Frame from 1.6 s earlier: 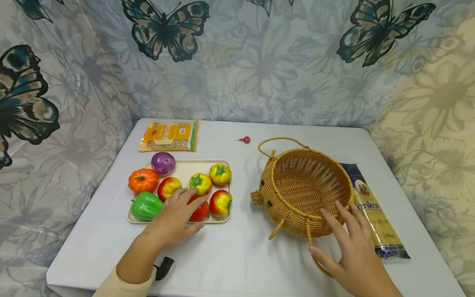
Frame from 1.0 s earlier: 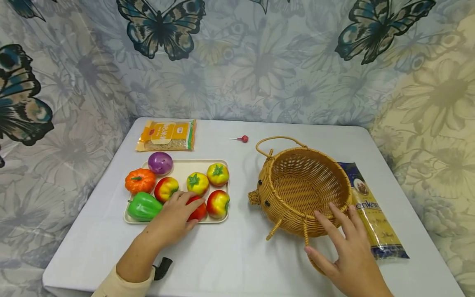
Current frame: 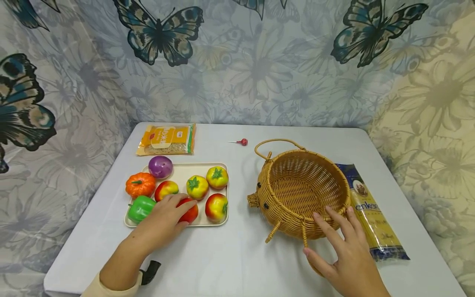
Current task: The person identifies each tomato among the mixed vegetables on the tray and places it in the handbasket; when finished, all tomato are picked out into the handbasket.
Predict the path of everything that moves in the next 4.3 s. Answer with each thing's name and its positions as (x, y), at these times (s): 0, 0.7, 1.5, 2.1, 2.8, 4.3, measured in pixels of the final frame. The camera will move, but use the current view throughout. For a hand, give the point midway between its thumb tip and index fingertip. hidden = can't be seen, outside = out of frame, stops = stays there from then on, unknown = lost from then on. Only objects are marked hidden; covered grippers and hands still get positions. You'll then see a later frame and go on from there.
red-yellow tomato: (187, 210) (187, 205) (209, 196) (233, 184) (267, 173) (294, 188)
left hand: (199, 214) (199, 211) (221, 205) (243, 191) (278, 178) (308, 190)

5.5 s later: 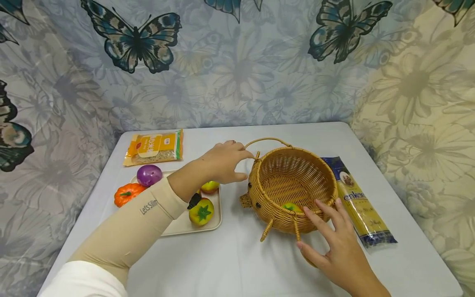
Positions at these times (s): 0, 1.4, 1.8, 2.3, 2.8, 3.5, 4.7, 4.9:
red-yellow tomato: (210, 186) (210, 183) (211, 181) (216, 174) (226, 169) (253, 162) (281, 183) (279, 193)
left hand: (258, 168) (222, 185) (222, 183) (228, 176) (239, 171) (265, 166) (295, 186) (297, 186)

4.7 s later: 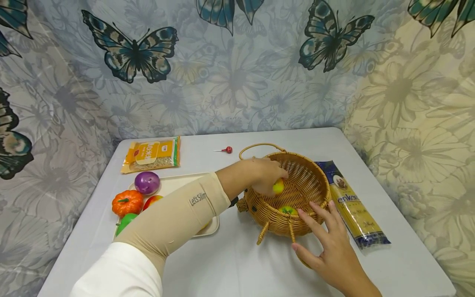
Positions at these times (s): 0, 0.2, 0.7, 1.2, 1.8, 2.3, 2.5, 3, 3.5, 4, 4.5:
red-yellow tomato: (275, 186) (273, 195) (269, 203) stops
red-yellow tomato: (185, 199) (185, 199) (185, 199) (185, 199) (185, 199) (185, 199) (185, 199) (185, 197) (182, 195) (186, 182) (201, 173)
left hand: (289, 188) (290, 187) (282, 177) (253, 172) (217, 182) (205, 192) (202, 195) (200, 199) (198, 195) (202, 183) (216, 174)

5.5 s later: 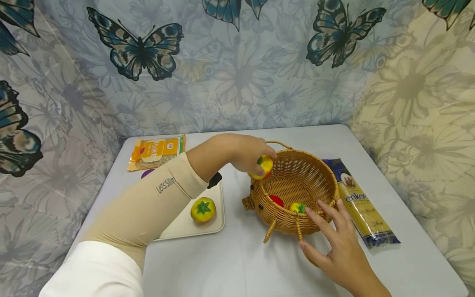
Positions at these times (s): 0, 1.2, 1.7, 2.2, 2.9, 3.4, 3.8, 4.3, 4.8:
red-yellow tomato: (261, 167) (282, 186) (307, 187) stops
red-yellow tomato: (203, 210) (203, 210) (203, 210) (203, 210) (203, 210) (205, 211) (204, 211) (204, 205) (214, 192)
left hand: (277, 169) (299, 190) (296, 184) (265, 181) (234, 200) (219, 210) (215, 212) (215, 207) (225, 195)

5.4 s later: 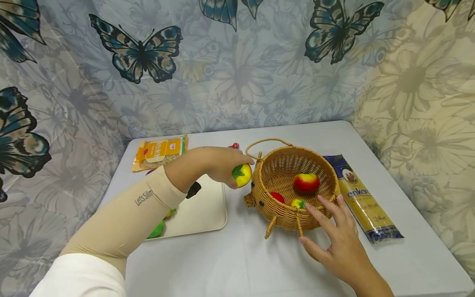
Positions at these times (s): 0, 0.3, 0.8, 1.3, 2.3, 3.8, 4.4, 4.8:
red-yellow tomato: (240, 175) (258, 168) (284, 172) (290, 181) (281, 176) stops
red-yellow tomato: (170, 214) (170, 214) (170, 214) (170, 214) hidden (166, 203) (166, 203) (172, 198)
left hand: (252, 176) (270, 171) (297, 175) (303, 184) (274, 180) (182, 201) (180, 204) (187, 199)

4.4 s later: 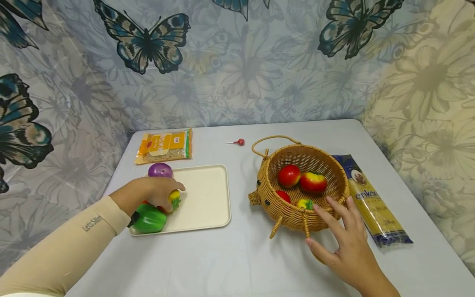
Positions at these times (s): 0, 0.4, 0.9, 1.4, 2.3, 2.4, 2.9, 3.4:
red-yellow tomato: (170, 200) (176, 195) (196, 181) (227, 171) (292, 172) (296, 175) (295, 181) (298, 189)
left hand: (184, 201) (191, 196) (210, 183) (242, 173) (307, 174) (312, 179) (312, 184) (308, 183)

